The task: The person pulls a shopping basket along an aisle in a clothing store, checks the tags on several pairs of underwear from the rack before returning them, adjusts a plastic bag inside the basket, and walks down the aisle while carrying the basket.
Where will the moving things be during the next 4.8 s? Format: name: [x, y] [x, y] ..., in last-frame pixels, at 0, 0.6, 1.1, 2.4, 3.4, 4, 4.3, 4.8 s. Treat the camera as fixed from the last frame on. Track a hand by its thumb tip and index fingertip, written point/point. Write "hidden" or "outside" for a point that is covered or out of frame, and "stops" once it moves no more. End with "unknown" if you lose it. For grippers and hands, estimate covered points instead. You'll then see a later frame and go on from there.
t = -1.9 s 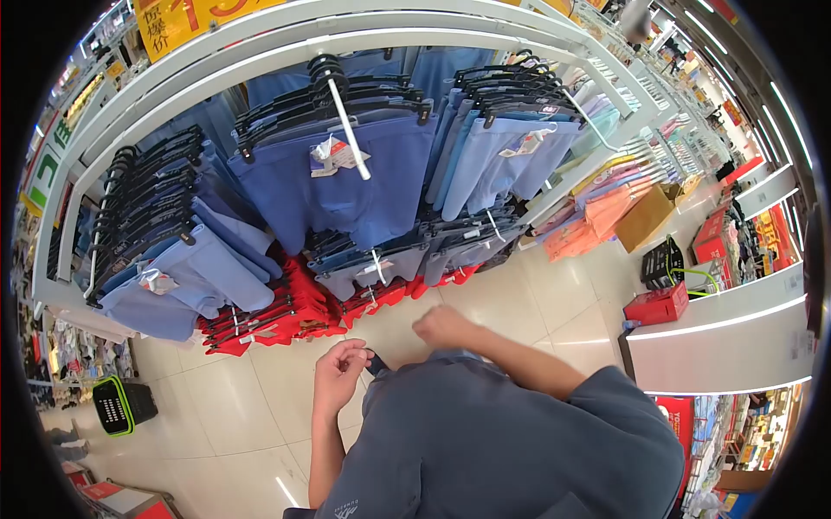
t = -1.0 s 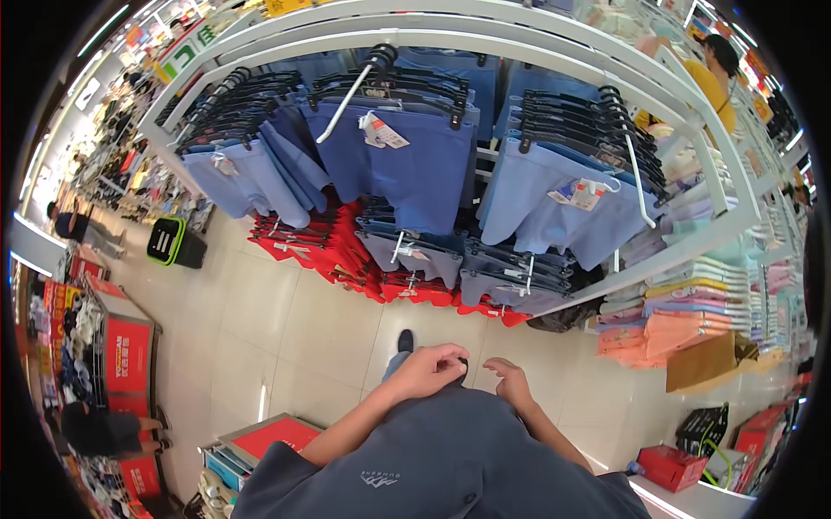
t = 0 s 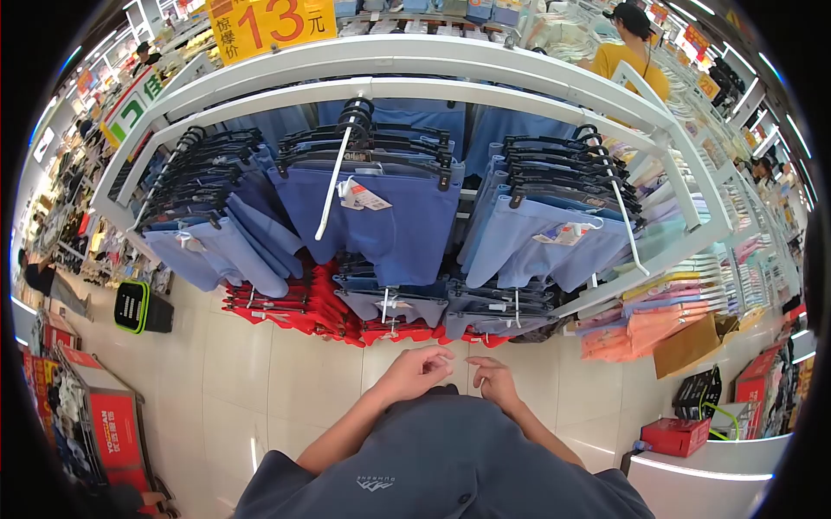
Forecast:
light blue boxer briefs on black hanger: [551, 243] [551, 243] [547, 242] [519, 344] [527, 343] [513, 347] [490, 349] [419, 325]
left hand: [448, 371]/[451, 359] [440, 357]/[444, 344] [480, 354]/[481, 342] [535, 333]/[532, 323] [563, 358]/[550, 335] [551, 359]/[529, 331] [526, 362]/[514, 337] [396, 344]/[388, 325]
right hand: [480, 380]/[478, 382] [482, 362]/[477, 364] [623, 224]/[632, 204] [603, 313]/[610, 306] [583, 356]/[576, 362] [573, 351]/[561, 357] [571, 315]/[572, 301] [468, 267]/[476, 264]

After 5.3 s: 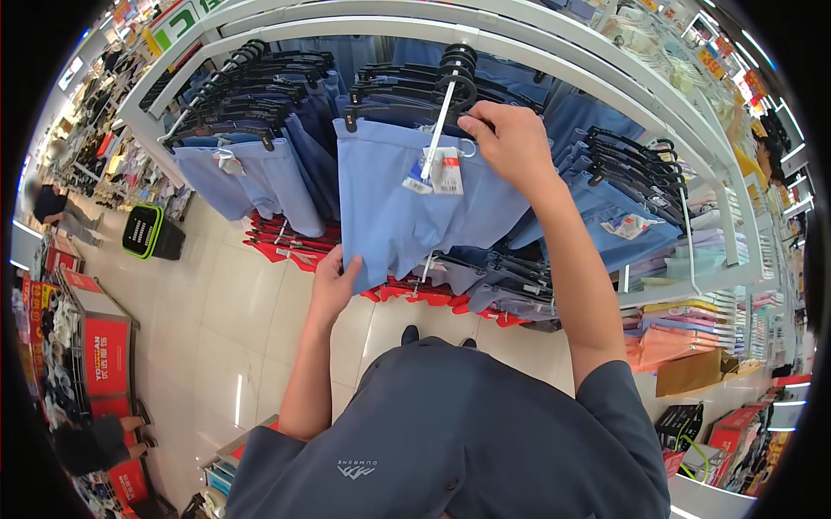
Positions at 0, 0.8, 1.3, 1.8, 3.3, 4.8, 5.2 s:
light blue boxer briefs on black hanger: [422, 195] [439, 175] stops
left hand: [361, 258]/[363, 249] [378, 293]/[377, 280] [398, 306]/[400, 292] [403, 336]/[401, 324] [570, 446]/[571, 447] [651, 405]/[648, 408] [665, 409]/[663, 411]
right hand: [466, 121]/[476, 121] [491, 196]/[503, 177] [496, 248]/[508, 238] [476, 303]/[487, 316] [559, 471]/[558, 474] [662, 473]/[657, 476] [685, 470]/[685, 472]

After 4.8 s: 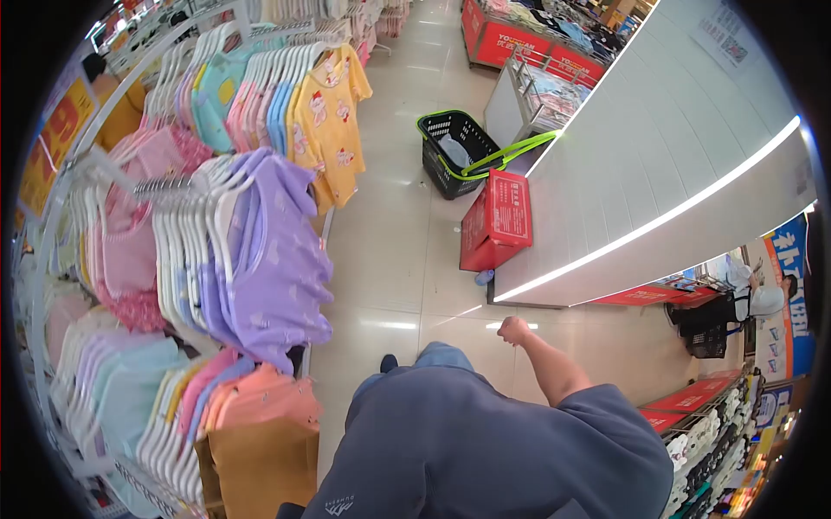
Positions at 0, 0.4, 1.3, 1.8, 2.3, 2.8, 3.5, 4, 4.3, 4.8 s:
black shopping basket with green handle: [458, 153] [458, 153] [461, 114] [442, 130] [436, 193] [395, 300] [359, 395] [364, 464] [364, 496] [367, 503]
left hand: [353, 418]/[357, 424] [368, 363]/[372, 369] [426, 291]/[431, 295] [497, 340]/[501, 341] [494, 393]/[498, 388] [518, 415]/[522, 411] [464, 510]/[468, 504] outside outside outside
right hand: [500, 332]/[504, 334] [520, 216]/[526, 207] [507, 121]/[512, 118] [412, 150]/[418, 149] [422, 227]/[426, 222] [401, 320]/[406, 313] [378, 427]/[382, 423] [366, 484]/[370, 482] [370, 509]/[374, 508] outside

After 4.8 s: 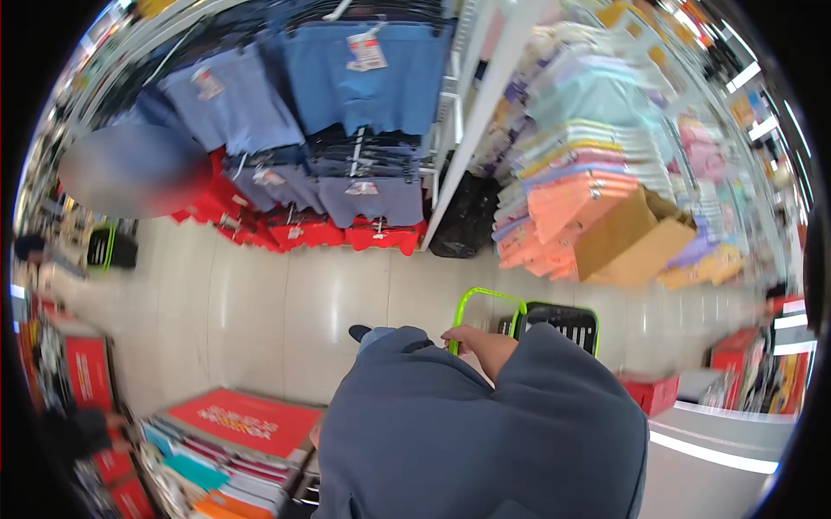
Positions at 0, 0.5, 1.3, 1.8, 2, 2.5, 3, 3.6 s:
black shopping basket with green handle: [556, 331] [500, 343] [248, 346] [172, 348] [154, 350] [131, 336] [111, 292] [110, 245]
left hand: [327, 415]/[328, 419] [250, 375]/[249, 378] [215, 397]/[221, 403] [202, 405]/[210, 411] [190, 407]/[198, 414] [172, 398]/[176, 403] [160, 387]/[162, 392] [155, 370]/[158, 374]
right hand: [440, 336]/[443, 340] [403, 321]/[408, 325] [194, 283]/[200, 287] [142, 311]/[146, 312] [130, 332]/[135, 330] [118, 350]/[119, 344] [110, 316]/[110, 310] [99, 303]/[102, 298]

